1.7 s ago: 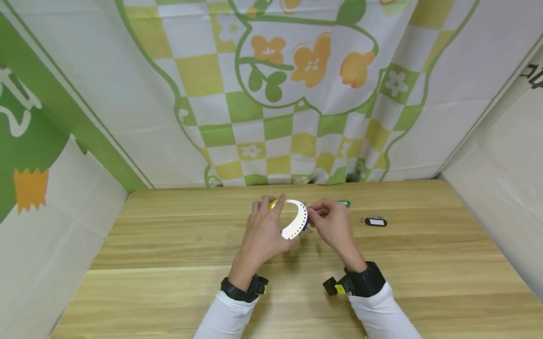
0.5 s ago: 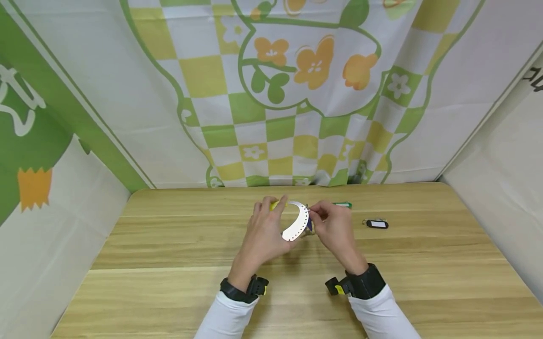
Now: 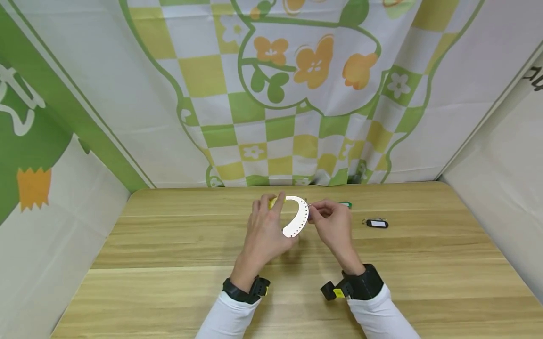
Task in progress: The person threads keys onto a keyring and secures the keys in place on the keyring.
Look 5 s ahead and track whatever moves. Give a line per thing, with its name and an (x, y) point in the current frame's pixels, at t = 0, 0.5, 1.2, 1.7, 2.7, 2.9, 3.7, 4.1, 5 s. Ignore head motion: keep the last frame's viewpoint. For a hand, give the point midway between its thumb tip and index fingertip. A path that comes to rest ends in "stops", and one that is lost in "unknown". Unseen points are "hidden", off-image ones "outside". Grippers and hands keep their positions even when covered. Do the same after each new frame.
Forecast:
key with blue tag: (309, 218) (309, 225) (307, 229) (311, 226) hidden hidden (302, 213) stops
key with green tag: (345, 204) (345, 204) (345, 204) (345, 204) (345, 204) (345, 204) (345, 204) (345, 204) (330, 204)
right hand: (300, 207) (300, 209) (301, 207) (301, 208) (302, 205) (299, 205) (310, 202) (338, 198) (318, 202)

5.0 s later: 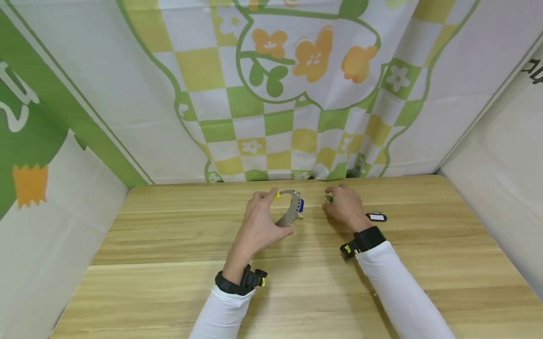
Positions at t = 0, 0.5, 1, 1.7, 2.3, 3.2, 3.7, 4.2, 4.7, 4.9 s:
metal key organizer ring with yellow handle: (283, 207) (284, 208) (283, 208) (283, 209) (282, 209) (277, 217) stops
key with blue tag: (301, 206) (301, 208) (301, 208) (301, 209) (299, 210) (292, 228) (293, 226) hidden hidden hidden
key with green tag: (329, 199) (330, 200) (330, 202) (328, 208) (317, 216) (312, 224) (303, 232) (299, 232) stops
left hand: (278, 207) (278, 208) (277, 208) (278, 208) (276, 209) (269, 217) (268, 218) (269, 217) (273, 216) (274, 216)
right hand: (317, 197) (319, 201) (325, 199) (321, 197) (310, 200) (305, 213) (296, 221) (293, 220) stops

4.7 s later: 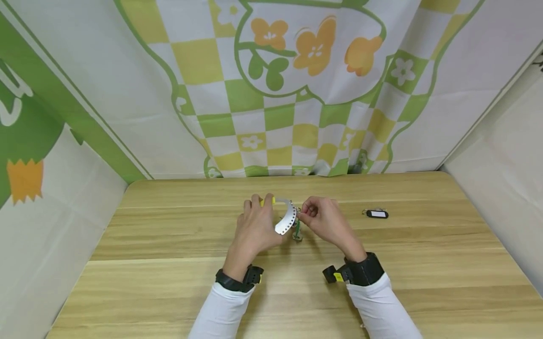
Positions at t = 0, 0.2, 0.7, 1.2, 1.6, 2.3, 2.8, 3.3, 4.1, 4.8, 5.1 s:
key with green tag: (298, 231) (297, 231) (297, 230) (296, 230) (298, 229) (297, 226) (299, 223) stops
right hand: (292, 216) (291, 216) (291, 216) (293, 214) (293, 214) (291, 211) (292, 209) (293, 210) (294, 203) stops

